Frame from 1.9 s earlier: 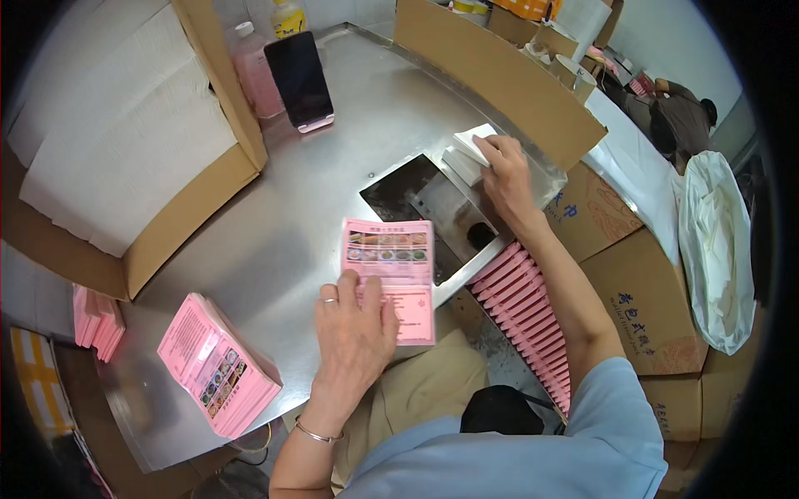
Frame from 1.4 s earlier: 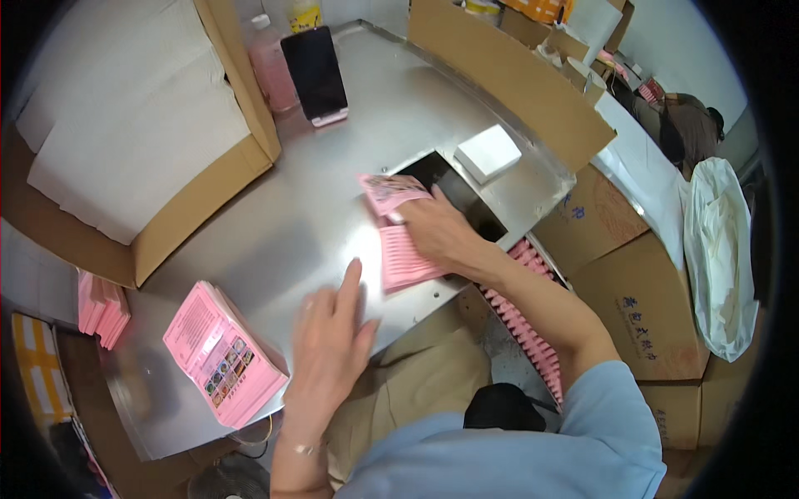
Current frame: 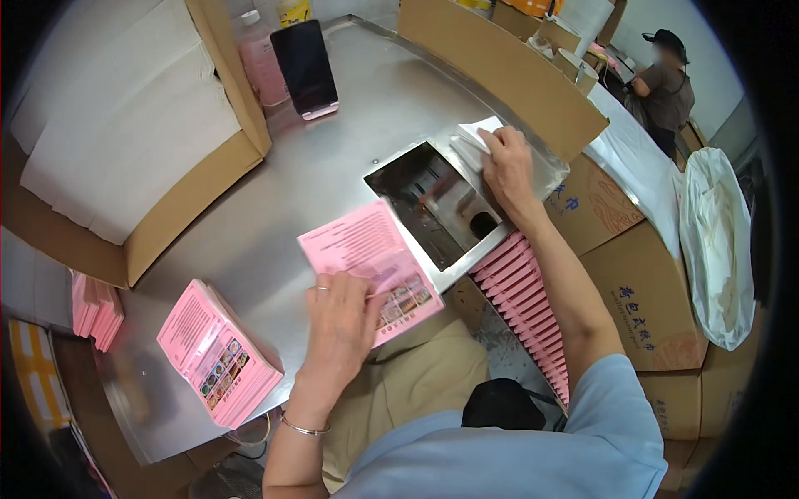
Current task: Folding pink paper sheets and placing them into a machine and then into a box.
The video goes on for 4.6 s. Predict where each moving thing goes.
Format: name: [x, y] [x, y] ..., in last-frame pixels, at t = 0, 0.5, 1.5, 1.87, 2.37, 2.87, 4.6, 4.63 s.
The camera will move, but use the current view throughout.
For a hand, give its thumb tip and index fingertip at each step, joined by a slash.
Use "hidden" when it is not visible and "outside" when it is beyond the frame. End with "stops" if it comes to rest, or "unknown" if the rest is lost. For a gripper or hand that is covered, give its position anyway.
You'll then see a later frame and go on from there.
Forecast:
pink printed paper sleeve: [370, 273] [344, 251] [371, 224] hidden hidden hidden hidden hidden
long row of white tissues: hidden hidden hidden hidden [120, 120] [127, 115] [288, 172] [276, 178]
folded white tissue: [481, 132] [343, 237] hidden hidden hidden hidden hidden hidden
folded white tissue: hidden [480, 147] [363, 217] hidden hidden hidden hidden hidden
left hand: [375, 303]/[368, 291] [375, 298]/[332, 246] [393, 305]/[360, 242] [222, 327]/[215, 287] [92, 146]/[55, 158] [98, 129]/[54, 131] [220, 219]/[165, 197] [214, 222]/[158, 204]
right hand: [487, 149]/[484, 137] [355, 279]/[348, 269] [376, 224]/[364, 208] [379, 184]/[366, 168] [172, 56]/[223, 5] [116, 62]/[132, 12] [387, 157]/[389, 113] [398, 147]/[399, 106]

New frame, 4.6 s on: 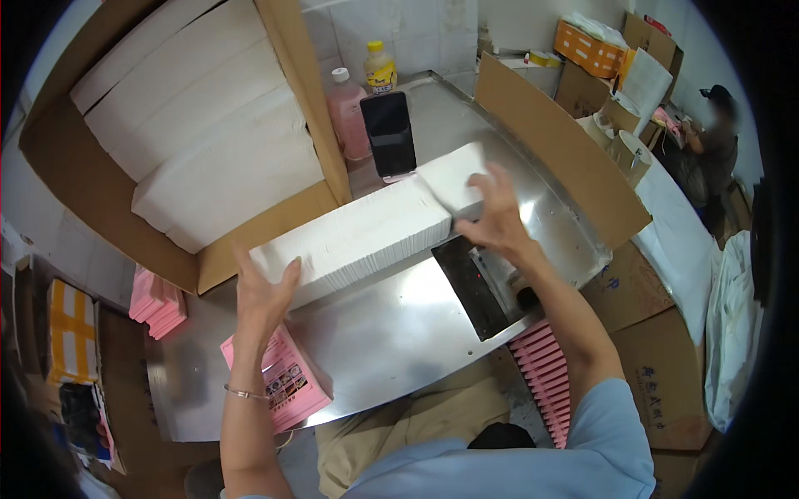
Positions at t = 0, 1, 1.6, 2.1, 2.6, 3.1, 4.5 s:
long row of white tissues: [356, 233] [345, 239] [344, 241] [334, 245] hidden hidden hidden
stack of white tissues: [457, 178] [528, 156] [528, 156] [528, 156] [528, 156] [522, 146] [551, 221]
stack of white tissues: hidden hidden [489, 161] [489, 161] [489, 161] [491, 159] [544, 196]
stack of white tissues: hidden hidden hidden hidden [370, 214] [453, 163] [523, 167]
stack of white tissues: hidden hidden hidden hidden [314, 255] [410, 180] [498, 141]
left hand: [295, 262]/[241, 231] [315, 255]/[268, 244] [296, 248]/[271, 239] [307, 239]/[275, 234] [333, 257]/[278, 231] [400, 175]/[408, 183] [291, 359]/[273, 324]
right hand: [466, 218]/[473, 181] [396, 256]/[395, 211] [454, 215]/[439, 186] [372, 253]/[382, 202] [379, 250]/[377, 222] [508, 168]/[511, 156] [549, 208]/[561, 199]

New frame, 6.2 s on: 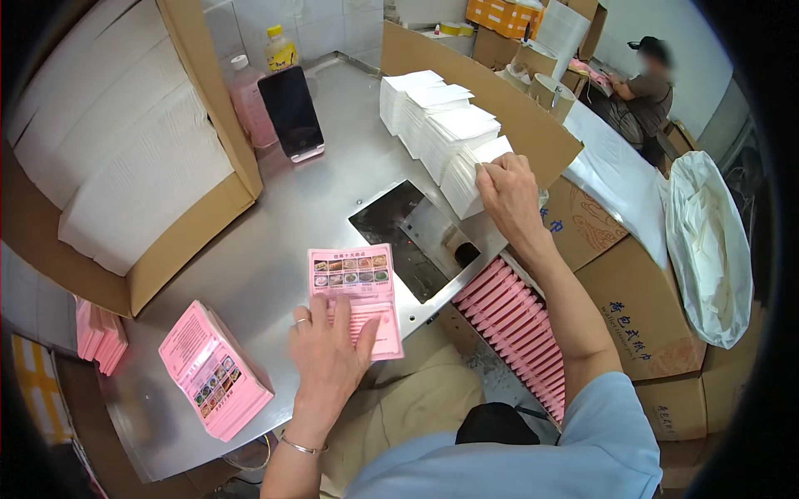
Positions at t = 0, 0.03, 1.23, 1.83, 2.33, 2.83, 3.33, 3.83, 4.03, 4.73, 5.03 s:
pink printed paper sleeve: [355, 301] [355, 299] [438, 242] hidden hidden hidden hidden hidden hidden hidden hidden
pink printed paper sleeve: [208, 368] [208, 368] [210, 370] [350, 290] [342, 307] [351, 302] [414, 246] [414, 246] [414, 246] hidden hidden
pink printed paper sleeve: hidden hidden hidden [211, 367] [211, 367] [211, 367] [211, 367] [343, 305] [366, 305] [335, 303] [356, 309]
folded white tissue: hidden hidden hidden hidden [482, 163] [366, 336] hidden hidden hidden hidden hidden
folded white tissue: hidden hidden hidden hidden hidden hidden hidden [488, 161] [485, 164] [327, 306] hidden
left hand: [373, 325]/[340, 301] [373, 323]/[341, 300] [206, 395]/[201, 379] [377, 340]/[340, 291] [366, 324]/[336, 296] [359, 344]/[336, 296] [219, 396]/[207, 381] [340, 334]/[344, 320] [362, 337]/[359, 321] [351, 322]/[326, 293] [370, 334]/[345, 306]
right hand: [478, 173]/[482, 177] [479, 173]/[482, 177] [470, 181]/[478, 171] [371, 309]/[364, 293] [468, 185]/[477, 181] [382, 376]/[358, 360] [421, 231]/[431, 216] [473, 184]/[478, 183] [480, 187]/[477, 167] [462, 193]/[474, 183] [475, 192]/[473, 177]

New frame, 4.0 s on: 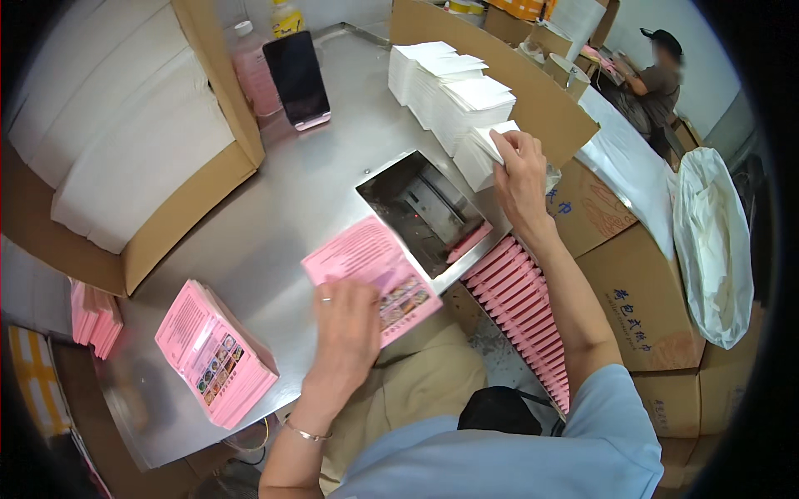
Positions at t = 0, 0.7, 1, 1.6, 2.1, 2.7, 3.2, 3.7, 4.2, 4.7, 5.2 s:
pink printed paper sleeve: [372, 279] [340, 277] [361, 284] [407, 217] [449, 214] hidden hidden hidden hidden hidden hidden
pink printed paper sleeve: [210, 352] [210, 352] [210, 352] [210, 352] [238, 319] [388, 289] [352, 269] [376, 276] [392, 286] [413, 219] [446, 213]
pink printed paper sleeve: hidden hidden hidden hidden hidden [215, 345] [215, 345] [215, 345] [215, 345] [215, 345] [248, 318]
folded white tissue: [498, 138] [331, 280] hidden hidden hidden hidden hidden hidden hidden hidden hidden
folded white tissue: hidden hidden hidden hidden hidden [477, 151] [352, 269] hidden hidden hidden hidden
folded white tissue: hidden hidden hidden hidden hidden hidden hidden [489, 148] [432, 186] hidden hidden
left hand: [367, 314]/[365, 296] [356, 298]/[331, 267] [375, 311]/[350, 280] [337, 338]/[344, 304] [239, 348]/[232, 340] [385, 313]/[381, 294] [380, 313]/[347, 270] [386, 298]/[367, 271] [388, 314]/[376, 275] [341, 345]/[347, 314] [233, 331]/[224, 316]
right hand: [493, 162]/[490, 140] [473, 166]/[485, 157] [487, 166]/[485, 151] [415, 219]/[412, 220] [472, 166]/[480, 160] [477, 177]/[470, 152] [413, 256]/[408, 228] [483, 164]/[485, 162] [457, 211]/[443, 184] [421, 220]/[422, 222] [474, 170]/[477, 163]

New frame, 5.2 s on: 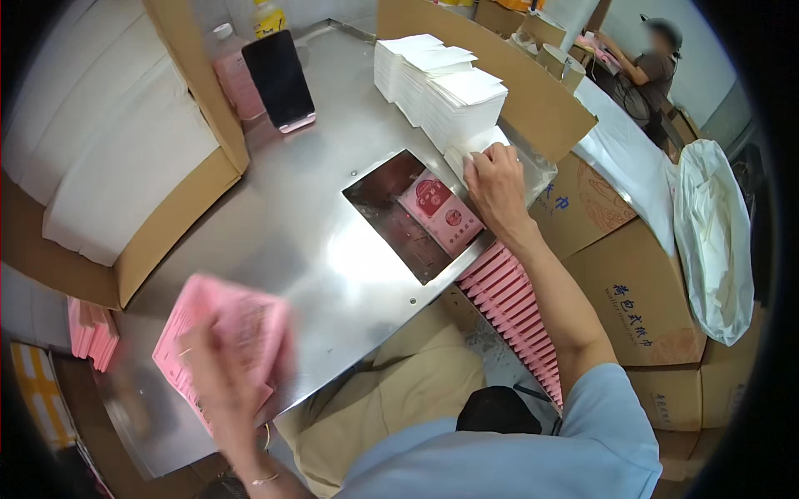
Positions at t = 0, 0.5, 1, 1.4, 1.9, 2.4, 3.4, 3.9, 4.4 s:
pink printed paper sleeve: [240, 327] [366, 253] [361, 275] [376, 277] [379, 229] [443, 213] hidden hidden hidden
pink printed paper sleeve: hidden [220, 318] [220, 318] [220, 318] [220, 318] [298, 285] [376, 298] [341, 283] [363, 277]
stack of white tissues: [472, 155] [472, 155] [472, 155] [472, 155] [472, 155] [472, 155] [472, 155] [472, 155] [504, 46]
folded white tissue: hidden hidden [484, 149] [482, 153] [368, 220] hidden hidden hidden hidden
folded white tissue: hidden hidden hidden hidden hidden hidden [407, 202] [334, 279] hidden
left hand: [225, 340]/[216, 326] [395, 316]/[362, 259] [396, 298]/[355, 256] [374, 301]/[357, 271] [321, 306]/[282, 260] [286, 313]/[275, 289] [373, 325]/[365, 297] [368, 313]/[339, 273] [380, 299]/[353, 274]
right hand: [468, 167]/[471, 160] [377, 273]/[369, 258] [470, 170]/[475, 170] [481, 174]/[479, 156] [381, 222]/[374, 212] [468, 178]/[475, 176] [438, 239]/[426, 211] [434, 219]/[441, 193] [504, 92]/[501, 81]

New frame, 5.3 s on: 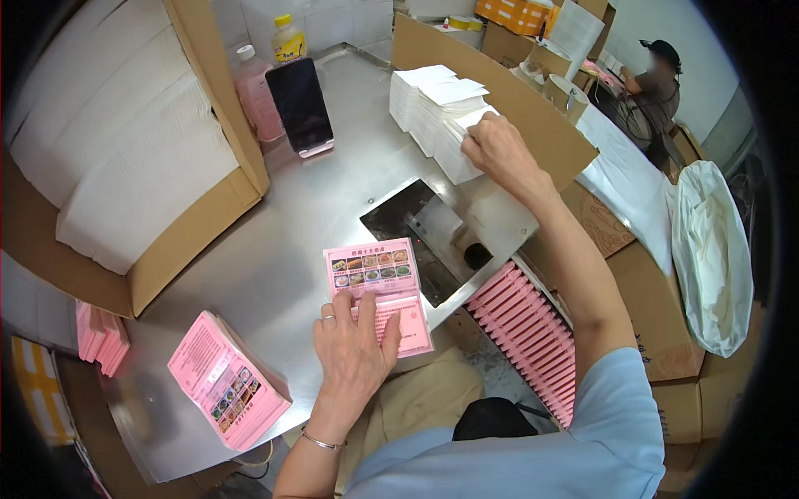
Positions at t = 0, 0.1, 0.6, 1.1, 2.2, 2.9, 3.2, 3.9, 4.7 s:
pink printed paper sleeve: [377, 299] [378, 299] [376, 299] [429, 245] hidden hidden hidden hidden hidden
pink printed paper sleeve: [225, 378] [225, 378] [225, 378] [225, 378] [353, 308] [381, 300] [358, 310] [396, 310] [452, 239]
stack of white tissues: [464, 146] [464, 146] [464, 146] [464, 146] [480, 174] stops
folded white tissue: [476, 120] [477, 120] [381, 313] hidden hidden hidden hidden hidden hidden
folded white tissue: hidden hidden hidden hidden [496, 146] [384, 343] hidden hidden hidden
folded white tissue: hidden hidden hidden hidden hidden hidden [498, 153] [430, 209] hidden
left hand: [394, 317]/[369, 295] [393, 316]/[369, 294] [380, 341]/[358, 289] [275, 391]/[268, 375] [359, 323]/[353, 318] [379, 349]/[368, 303] [393, 328]/[360, 288] [394, 343]/[382, 301] [224, 394]/[215, 376]
right hand: [470, 142]/[480, 147] [475, 142]/[481, 142] [392, 341]/[373, 327] [437, 210]/[447, 203] [489, 164]/[494, 170] [394, 334]/[376, 317] [388, 307]/[383, 290] [453, 238]/[443, 211] [474, 172]/[483, 162]

